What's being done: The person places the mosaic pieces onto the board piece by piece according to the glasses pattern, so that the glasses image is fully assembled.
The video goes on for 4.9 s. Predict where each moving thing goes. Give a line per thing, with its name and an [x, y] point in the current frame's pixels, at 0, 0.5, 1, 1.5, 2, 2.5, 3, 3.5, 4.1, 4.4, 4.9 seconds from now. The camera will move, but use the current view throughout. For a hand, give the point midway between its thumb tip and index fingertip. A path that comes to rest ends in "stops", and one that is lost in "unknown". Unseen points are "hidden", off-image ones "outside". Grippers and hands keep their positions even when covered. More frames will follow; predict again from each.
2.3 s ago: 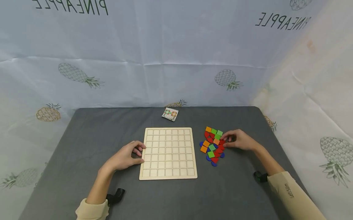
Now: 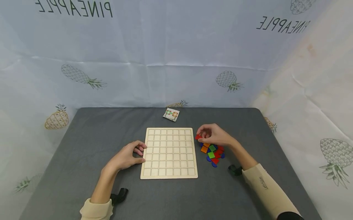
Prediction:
red quarter-circle tile: [199, 137] [192, 136] [185, 143] [184, 143] [186, 142] [184, 137] [185, 133] [186, 132] [187, 135] stops
right hand: [198, 140] [192, 138] [192, 141] [185, 144] [186, 145] [185, 140] [186, 134] [187, 132] [185, 134] [185, 134] [182, 125]

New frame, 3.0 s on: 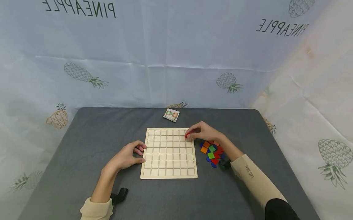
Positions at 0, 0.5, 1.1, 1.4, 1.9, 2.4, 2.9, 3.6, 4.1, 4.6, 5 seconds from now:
right hand: [187, 137] [188, 135] [186, 137] [186, 137] [183, 128] [175, 123] [174, 123] [182, 119] [199, 122] [208, 132] [210, 132]

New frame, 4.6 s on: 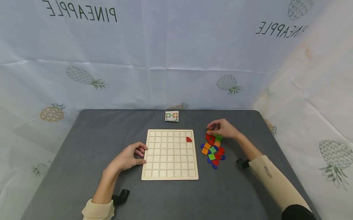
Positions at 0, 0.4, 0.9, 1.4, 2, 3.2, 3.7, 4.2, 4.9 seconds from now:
orange square tile: [209, 131] [209, 131] [209, 130] [205, 129] [190, 133] [183, 139] stops
right hand: [209, 133] [211, 133] [210, 132] [207, 131] [190, 135] [183, 141] [185, 140] [190, 138] [206, 137]

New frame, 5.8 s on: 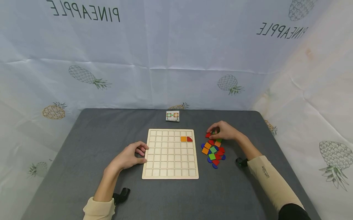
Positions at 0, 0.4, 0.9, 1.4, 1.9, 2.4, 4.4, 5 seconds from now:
red quarter-circle tile: [208, 135] [200, 134] [182, 137] [178, 139] stops
orange square tile: [208, 145] [208, 145] [208, 145] [208, 145] [208, 145] [208, 145] [206, 141] [190, 141]
right hand: [209, 137] [200, 136] [183, 138] [178, 141] [178, 141] [187, 137] [207, 142] [191, 143]

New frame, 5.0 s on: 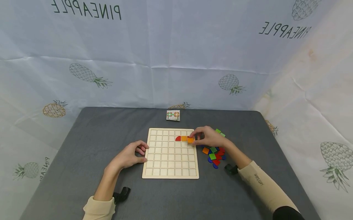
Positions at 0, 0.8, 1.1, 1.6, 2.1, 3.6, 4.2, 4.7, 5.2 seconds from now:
orange square tile: [191, 141] [178, 144] stops
red quarter-circle tile: hidden hidden hidden hidden hidden [210, 140] [196, 141] [180, 149] [178, 150]
right hand: [191, 143] [178, 147] [177, 147] [181, 146] [197, 144] [210, 142] [194, 143] [179, 152] [177, 154]

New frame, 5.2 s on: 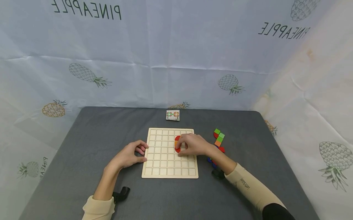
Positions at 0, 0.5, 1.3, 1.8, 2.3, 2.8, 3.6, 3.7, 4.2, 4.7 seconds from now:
orange square tile: [205, 151] [205, 151] [205, 151] [205, 150] [205, 150] [201, 148] [185, 150] stops
right hand: [177, 154] [181, 153] [202, 150] [205, 153] [206, 153] [201, 151] [184, 154] [184, 154] [190, 149] [207, 138]

